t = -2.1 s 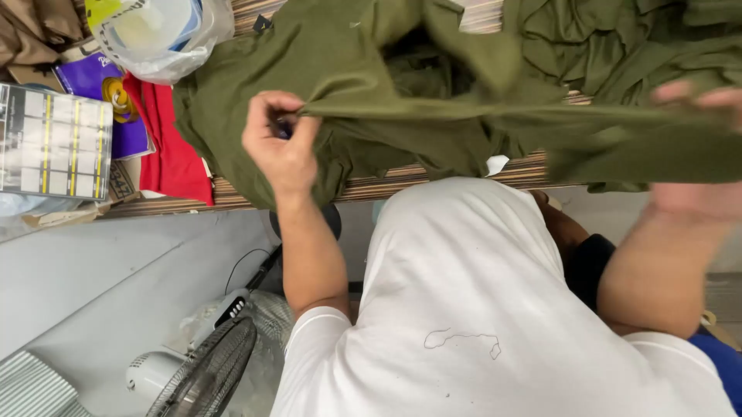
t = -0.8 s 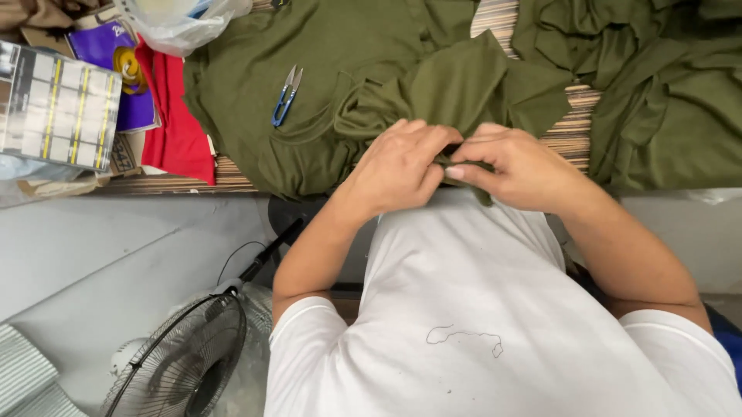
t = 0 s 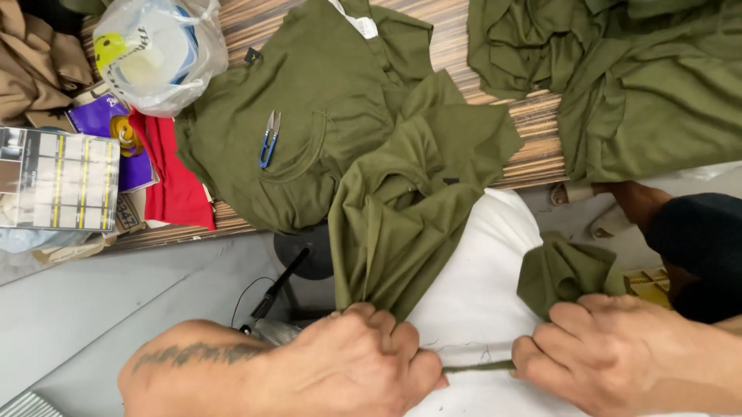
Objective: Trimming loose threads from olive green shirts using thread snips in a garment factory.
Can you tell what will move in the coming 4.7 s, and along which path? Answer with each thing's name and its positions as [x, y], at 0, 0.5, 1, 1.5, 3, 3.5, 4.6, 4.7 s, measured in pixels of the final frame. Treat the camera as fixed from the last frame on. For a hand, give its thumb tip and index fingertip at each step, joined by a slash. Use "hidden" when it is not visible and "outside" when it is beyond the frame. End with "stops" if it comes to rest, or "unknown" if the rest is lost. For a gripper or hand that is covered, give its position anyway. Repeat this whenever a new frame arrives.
blue thread snips: [270, 139] [270, 139] [270, 139] hidden hidden hidden [397, 172] [388, 180]
olive green shirt: [400, 214] [341, 200] [335, 244] [311, 170] [341, 131] [356, 131] [368, 118] [368, 119]
olive green sleeve piece: [568, 275] [581, 130] hidden hidden hidden hidden hidden hidden
left hand: [444, 382]/[403, 365] [303, 339]/[263, 349] outside [85, 193]/[136, 163] [285, 325]/[279, 299] [317, 289]/[320, 278] [394, 174]/[396, 162] [390, 176]/[394, 168]
right hand: [554, 363]/[530, 345] [614, 80]/[642, 104] [399, 167]/[381, 102] [514, 125]/[539, 117] [397, 164]/[406, 143] [441, 140]/[443, 140] [420, 176]/[423, 163] [424, 172]/[424, 169]

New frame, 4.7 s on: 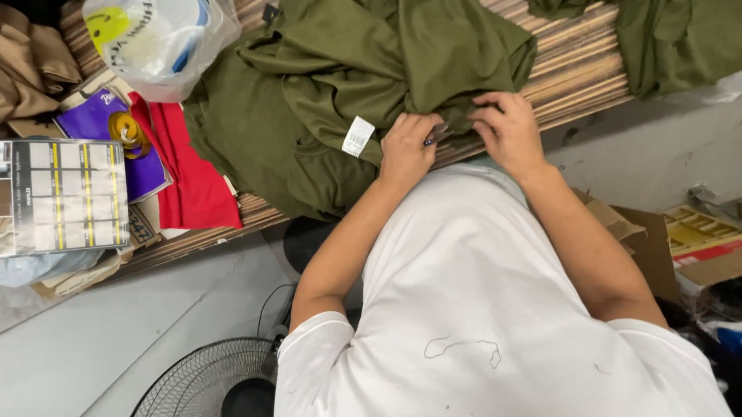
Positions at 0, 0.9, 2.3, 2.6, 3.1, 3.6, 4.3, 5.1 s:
blue thread snips: [435, 136] [417, 112] [407, 100] [384, 110] [473, 108] [433, 98] [423, 158] [409, 125]
olive green shirt: [406, 70] [408, 74] [403, 73] [402, 76] [444, 69] [417, 66] [462, 95] [446, 91]
left hand: [434, 132]/[440, 120] [429, 125]/[430, 114] [434, 98]/[432, 98] [417, 114]/[413, 104] [507, 103]/[485, 87] [471, 89]/[468, 87] [489, 145]/[472, 140] [463, 114]/[449, 108]
right hand: [473, 120]/[473, 115] [510, 119]/[492, 114] [499, 131]/[496, 73] [518, 103]/[518, 101] [561, 67]/[584, 55] [564, 117]/[514, 78] [562, 149]/[555, 156] [531, 124]/[530, 110]

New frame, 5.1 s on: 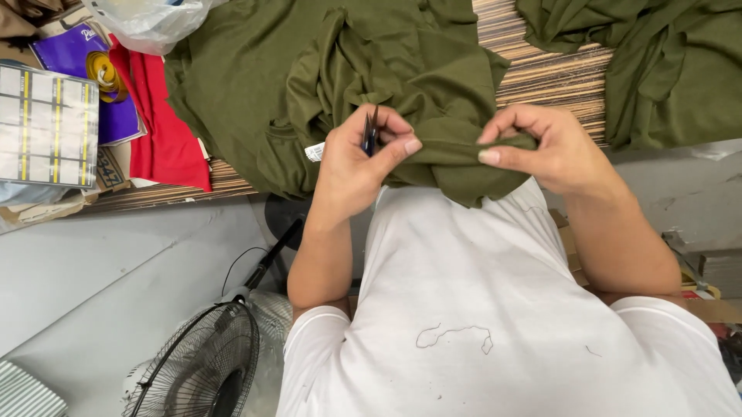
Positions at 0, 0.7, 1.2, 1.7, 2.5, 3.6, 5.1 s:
blue thread snips: [370, 133] [472, 123] [470, 121] [468, 120] [451, 125] [423, 119] [377, 138]
olive green shirt: [406, 110] [395, 102] [396, 100] [394, 99] [393, 101] [387, 100] [399, 98]
left hand: [414, 139]/[403, 129] [473, 144]/[465, 99] [470, 142]/[461, 100] [469, 141]/[460, 99] [458, 140]/[443, 98] [429, 127]/[426, 99] [401, 119]/[408, 133]
right hand: [485, 158]/[488, 144] [492, 90]/[479, 90] [494, 96]/[477, 97] [491, 98]/[475, 96] [469, 133]/[466, 123] [471, 122]/[474, 121] [488, 120]/[483, 129]

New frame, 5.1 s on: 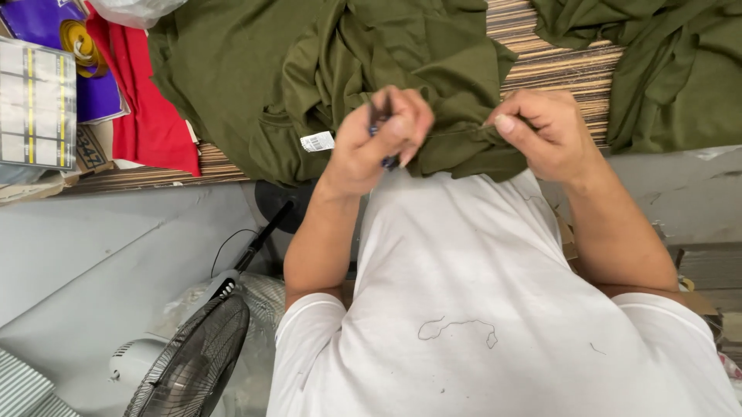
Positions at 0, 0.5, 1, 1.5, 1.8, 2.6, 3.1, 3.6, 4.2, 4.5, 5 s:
blue thread snips: [381, 137] [330, 109] [417, 142] [368, 136] [372, 102] [413, 69] [440, 32] [438, 34] [435, 30] [432, 16] [438, 9]
olive green shirt: [406, 93] [397, 100] [392, 94] [395, 94] [409, 95] [425, 105] [434, 100] [429, 99] [426, 95] [427, 85] [429, 81]
left hand: [408, 119]/[414, 133] [361, 100]/[368, 117] [399, 151]/[416, 134] [388, 129]/[375, 146] [396, 97]/[397, 126] [433, 59]/[430, 51] [452, 40]/[439, 41] [450, 37]/[442, 46] [453, 32]/[447, 41] [452, 19]/[441, 30] [461, 17]/[450, 24]
right hand: [496, 120]/[490, 128] [500, 103]/[502, 112] [511, 93]/[479, 87] [496, 79]/[498, 65] [484, 90]/[494, 84] [492, 72]/[516, 28] [502, 49]/[498, 39] [503, 26]/[500, 32] [496, 13]/[493, 16] [495, 5]/[491, 13] [489, 23]/[495, 14]

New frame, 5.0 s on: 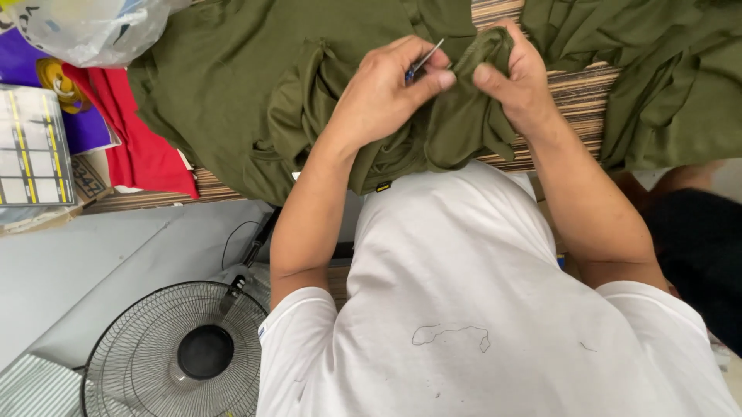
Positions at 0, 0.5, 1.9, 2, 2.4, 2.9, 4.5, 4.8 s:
blue thread snips: [422, 61] [433, 65] [408, 81] [410, 83] [420, 83] [398, 69] [370, 104] [376, 120]
olive green shirt: [417, 127] [420, 132] [420, 141] [420, 142] [421, 145] [413, 145] [408, 146] [408, 155]
left hand: [446, 71]/[435, 75] [442, 67]/[427, 77] [436, 84]/[437, 89] [442, 89]/[448, 79] [444, 83]/[426, 98] [422, 73]/[408, 91] [385, 84]/[389, 95] [396, 101]/[401, 115]
right hand: [477, 68]/[485, 50] [454, 82]/[460, 70] [472, 91]/[458, 91] [470, 94]/[459, 93] [463, 100]/[461, 105] [464, 101]/[457, 100] [498, 36]/[508, 30] [427, 110]/[432, 94]

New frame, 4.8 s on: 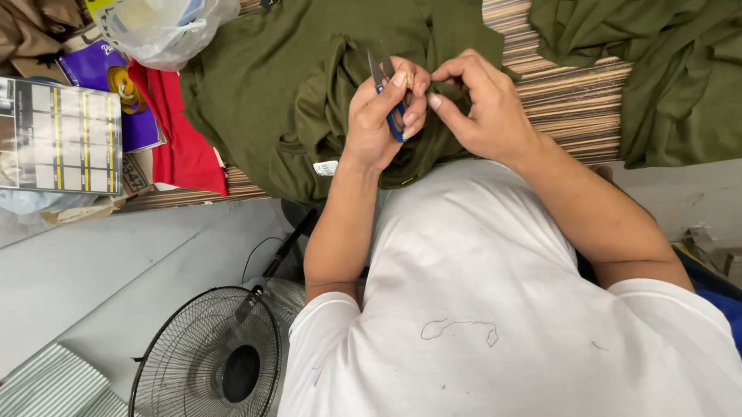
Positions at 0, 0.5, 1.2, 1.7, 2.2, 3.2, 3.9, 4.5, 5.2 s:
blue thread snips: [387, 93] [360, 89] [426, 111] [428, 132] [403, 128] [348, 73] [424, 121] [415, 125] [393, 135]
olive green shirt: [417, 130] [408, 122] [412, 114] [391, 104] [393, 107] [397, 119] [379, 112] [398, 99] [403, 109]
left hand: [406, 74]/[410, 89] [372, 68]/[374, 81] [403, 126]/[408, 122] [431, 134]/[426, 132] [421, 130]/[407, 144] [361, 59]/[384, 72] [413, 128]/[415, 118] [416, 128]/[423, 127] [418, 147]/[390, 148]
right hand: [436, 93]/[441, 78] [474, 93]/[481, 91] [483, 116]/[502, 111] [448, 144]/[461, 138] [475, 126]/[481, 126] [489, 113]/[496, 112] [455, 131]/[462, 123] [425, 169]/[438, 131] [451, 131]/[465, 129]

